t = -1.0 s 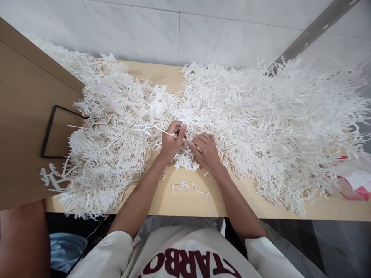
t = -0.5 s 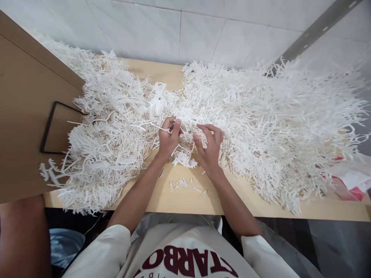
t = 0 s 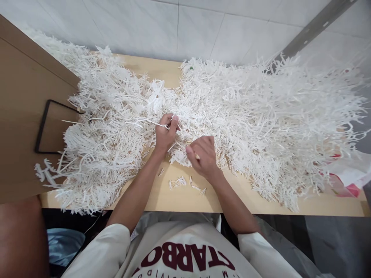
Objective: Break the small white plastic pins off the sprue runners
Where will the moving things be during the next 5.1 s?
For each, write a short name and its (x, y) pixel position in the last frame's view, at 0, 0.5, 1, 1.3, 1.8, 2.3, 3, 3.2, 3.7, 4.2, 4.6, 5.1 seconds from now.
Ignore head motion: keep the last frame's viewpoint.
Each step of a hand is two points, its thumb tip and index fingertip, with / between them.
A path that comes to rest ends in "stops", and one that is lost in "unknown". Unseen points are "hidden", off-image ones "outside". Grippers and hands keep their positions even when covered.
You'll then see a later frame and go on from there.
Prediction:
white plastic sprue runner: (167, 126) (171, 128) (172, 129) (167, 125) (178, 109) (179, 99) (176, 98) (177, 98) (184, 105) (173, 97) (176, 100) (176, 99)
left hand: (180, 118)/(178, 122) (183, 121)/(182, 124) (184, 121)/(183, 125) (179, 117)/(178, 120) (192, 100)/(186, 104) (190, 92)/(185, 94) (188, 89)/(183, 93) (189, 90)/(185, 93) (197, 98)/(192, 103) (183, 86)/(179, 92) (187, 89)/(181, 98) (187, 87)/(183, 96)
right hand: (188, 146)/(191, 152) (188, 138)/(191, 135) (185, 141)/(189, 147) (180, 152)/(184, 158) (186, 123)/(191, 131) (193, 109)/(200, 115) (190, 114)/(192, 111) (195, 104)/(196, 113) (198, 121)/(207, 128) (200, 114)/(199, 111) (192, 107)/(197, 118) (192, 110)/(199, 116)

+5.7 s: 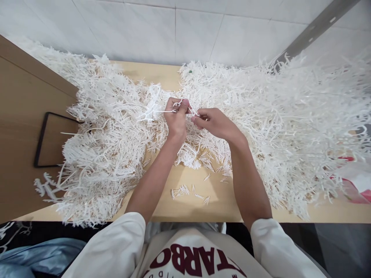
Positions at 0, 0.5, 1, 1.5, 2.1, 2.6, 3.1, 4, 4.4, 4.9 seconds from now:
white plastic sprue runner: (177, 109) (168, 108) (181, 106) (178, 107) (180, 107) (180, 108) (178, 107) (176, 105) (196, 108) (230, 98)
left hand: (189, 97)/(184, 106) (181, 96)/(177, 104) (194, 96)/(187, 100) (189, 97)/(184, 100) (189, 95)/(185, 99) (188, 98)/(183, 101) (188, 93)/(182, 99) (184, 93)/(183, 98) (187, 89)/(198, 100) (205, 110)/(203, 106)
right hand: (192, 119)/(202, 126) (202, 156)/(200, 161) (197, 108)/(200, 120) (193, 119)/(203, 127) (196, 111)/(199, 118) (197, 123)/(206, 128) (196, 119)/(199, 121) (184, 116)/(187, 125) (194, 112)/(198, 109) (238, 82)/(236, 85)

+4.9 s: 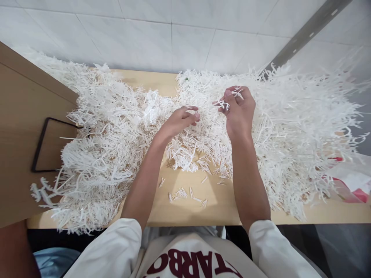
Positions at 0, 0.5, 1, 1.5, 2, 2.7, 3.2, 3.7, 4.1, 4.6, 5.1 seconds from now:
white plastic sprue runner: (222, 103) (223, 100) (187, 106) (189, 104) (177, 106) (179, 101) (167, 100) (171, 102) (174, 103) (150, 109) (141, 105)
white sprue with dense pins: (184, 158) (187, 153) (198, 140) (199, 136) (201, 138) (196, 140) (201, 142) (201, 135) (196, 122) (214, 124) (228, 126)
left hand: (200, 115)/(198, 111) (199, 131)/(198, 129) (192, 100)/(195, 104) (191, 100)/(191, 87) (174, 93)/(179, 89) (191, 107)/(195, 101) (186, 94)/(190, 101) unknown
right hand: (228, 89)/(227, 92) (247, 85)/(246, 89) (208, 99)/(200, 105) (193, 115)/(194, 109) (193, 119)/(196, 124) (190, 123)/(199, 125) (190, 129)/(195, 127) (202, 138)/(197, 122) (200, 126)/(196, 103) (228, 113)/(224, 123) (243, 117)/(230, 114)

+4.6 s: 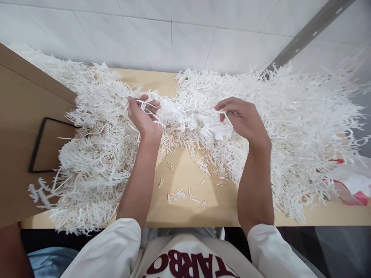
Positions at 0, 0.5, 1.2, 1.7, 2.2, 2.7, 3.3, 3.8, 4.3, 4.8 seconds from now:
white plastic sprue runner: (148, 110) (139, 105) (174, 103) (283, 82) (323, 55) hidden hidden hidden hidden hidden
white sprue with dense pins: (213, 125) (228, 127) (202, 128) hidden hidden hidden hidden hidden hidden hidden
left hand: (130, 94)/(141, 101) (113, 91)/(133, 96) (167, 78)/(175, 98) (154, 76)/(172, 84) (203, 122)/(196, 104) (188, 109)/(197, 104) (184, 107)/(191, 105) (203, 111)/(196, 116) (208, 117)/(199, 120) (203, 111)/(199, 113)
right hand: (228, 114)/(224, 124) (243, 118)/(230, 115) (211, 102)/(203, 100) (292, 80)/(279, 72) (358, 85)/(323, 66) (304, 78)/(250, 90) (201, 112)/(202, 119) (241, 85)/(230, 105) (203, 106)/(211, 120) (213, 97)/(203, 102)

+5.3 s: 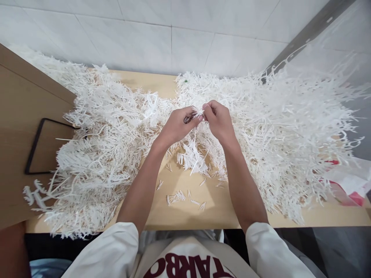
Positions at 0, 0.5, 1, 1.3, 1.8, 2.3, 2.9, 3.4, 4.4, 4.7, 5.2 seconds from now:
small cluster of white plastic pins: (197, 114) (198, 118) (196, 116) (196, 115) (198, 120) (197, 117) (206, 112) (202, 118) (199, 119) (201, 120) (196, 119)
left hand: (207, 117)/(195, 124) (207, 117)/(193, 125) (202, 115)/(193, 123) (205, 116)/(202, 118) (208, 124)/(205, 127) (205, 117)/(202, 125) (207, 116)/(203, 124) (207, 117)/(206, 124) (200, 118)/(195, 126) (206, 115)/(200, 124) (201, 113)/(195, 122)
right hand: (204, 102)/(206, 116) (214, 101)/(212, 110) (199, 108)/(199, 114) (203, 106)/(201, 110) (214, 96)/(208, 111) (201, 113)/(197, 115) (212, 103)/(204, 103) (204, 112)/(204, 120) (198, 123)/(206, 127) (205, 116)/(210, 126) (198, 110)/(202, 122)

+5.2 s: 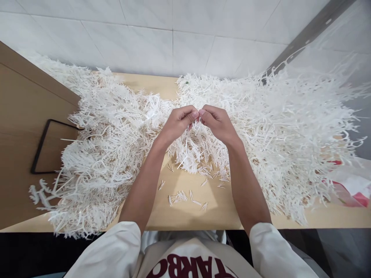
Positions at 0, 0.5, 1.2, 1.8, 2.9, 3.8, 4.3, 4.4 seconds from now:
small cluster of white plastic pins: (198, 119) (194, 116) (190, 116) (187, 115) (167, 109) (192, 116) (167, 109) (172, 109)
left hand: (203, 113)/(197, 122) (195, 103)/(192, 114) unknown
right hand: (200, 110)/(203, 122) (203, 101)/(199, 114) (205, 102)/(201, 117) (190, 114)/(199, 126) (192, 142)/(203, 150) (197, 128)/(207, 138) (193, 137)/(189, 143) (194, 120)/(190, 118)

